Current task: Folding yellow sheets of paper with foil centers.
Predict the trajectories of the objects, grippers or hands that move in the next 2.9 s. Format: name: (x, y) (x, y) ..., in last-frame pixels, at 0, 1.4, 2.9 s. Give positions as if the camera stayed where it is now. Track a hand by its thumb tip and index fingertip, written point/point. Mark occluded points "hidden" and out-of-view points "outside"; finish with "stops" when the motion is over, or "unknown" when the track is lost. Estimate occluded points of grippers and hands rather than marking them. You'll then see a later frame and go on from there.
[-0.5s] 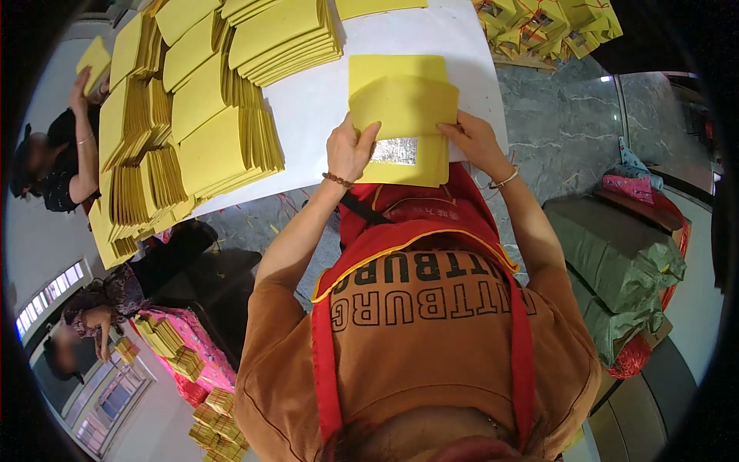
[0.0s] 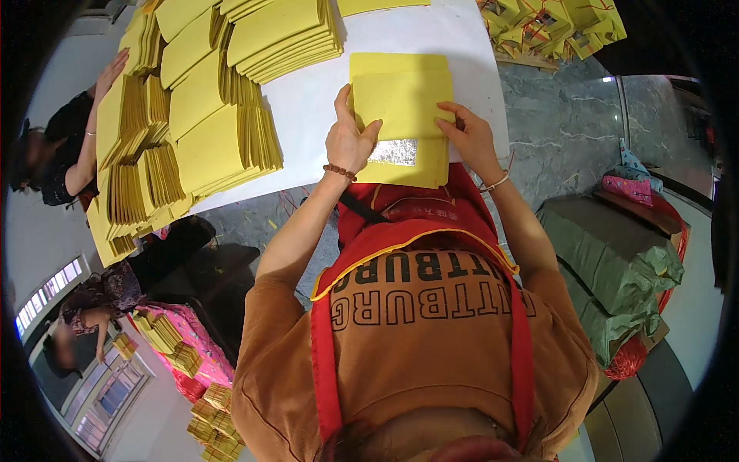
yellow paper sheet with foil center: (401, 99) (399, 100) outside
left hand: (377, 123)/(346, 89) (412, 150)/(411, 121) (350, 119)/(337, 87)
right hand: (439, 123)/(440, 108) (408, 131)/(412, 94) outside

